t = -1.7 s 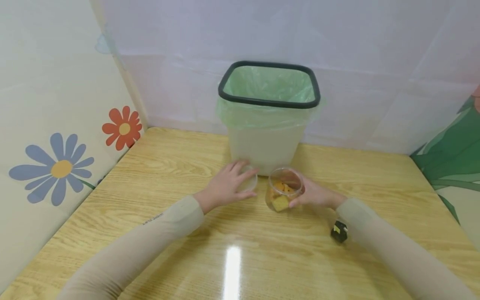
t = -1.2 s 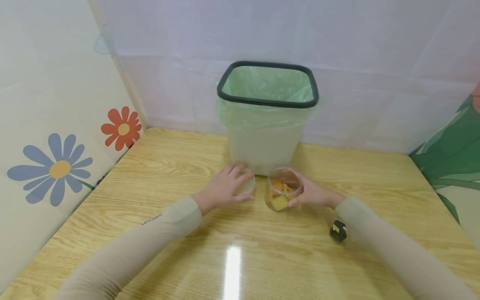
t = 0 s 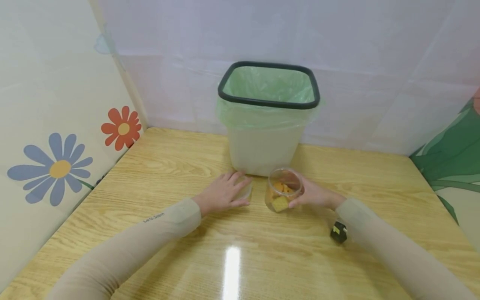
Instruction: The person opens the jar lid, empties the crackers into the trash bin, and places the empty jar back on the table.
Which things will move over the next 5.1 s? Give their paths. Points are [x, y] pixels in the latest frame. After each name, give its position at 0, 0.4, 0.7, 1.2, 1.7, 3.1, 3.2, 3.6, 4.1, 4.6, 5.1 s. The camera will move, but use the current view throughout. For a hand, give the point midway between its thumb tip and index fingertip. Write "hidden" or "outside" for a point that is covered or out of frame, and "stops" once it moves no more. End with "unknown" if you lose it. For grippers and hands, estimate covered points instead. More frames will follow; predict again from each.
clear plastic jar of crackers: [283, 190] [283, 190] [283, 190] [283, 190] [283, 190] [283, 190] [283, 191] [283, 190] [288, 187] [294, 186] [300, 184]
left hand: [242, 191] [242, 191] [242, 192] [242, 192] [240, 193] [237, 192] [235, 191] [227, 187] [223, 186] [221, 185] [217, 183]
right hand: [275, 188] [276, 187] [276, 188] [276, 188] [276, 187] [274, 187] [274, 187] [274, 187] [280, 184] [287, 182] [292, 181]

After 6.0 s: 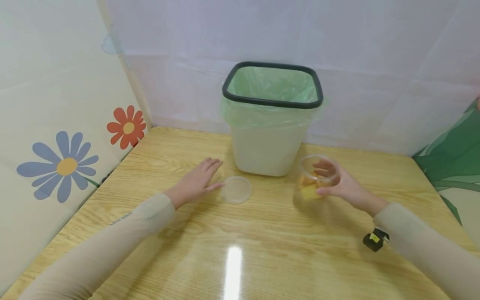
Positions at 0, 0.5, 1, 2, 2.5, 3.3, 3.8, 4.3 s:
clear plastic jar of crackers: [317, 178] [327, 171] [333, 166] [347, 154] [351, 152] [359, 146] [363, 142] hidden
left hand: [214, 173] [206, 165] [203, 158] [194, 134] [193, 129] [193, 116] [194, 108] unknown
right hand: [307, 175] [318, 168] [327, 161] [341, 150] [344, 147] [353, 141] [358, 137] unknown

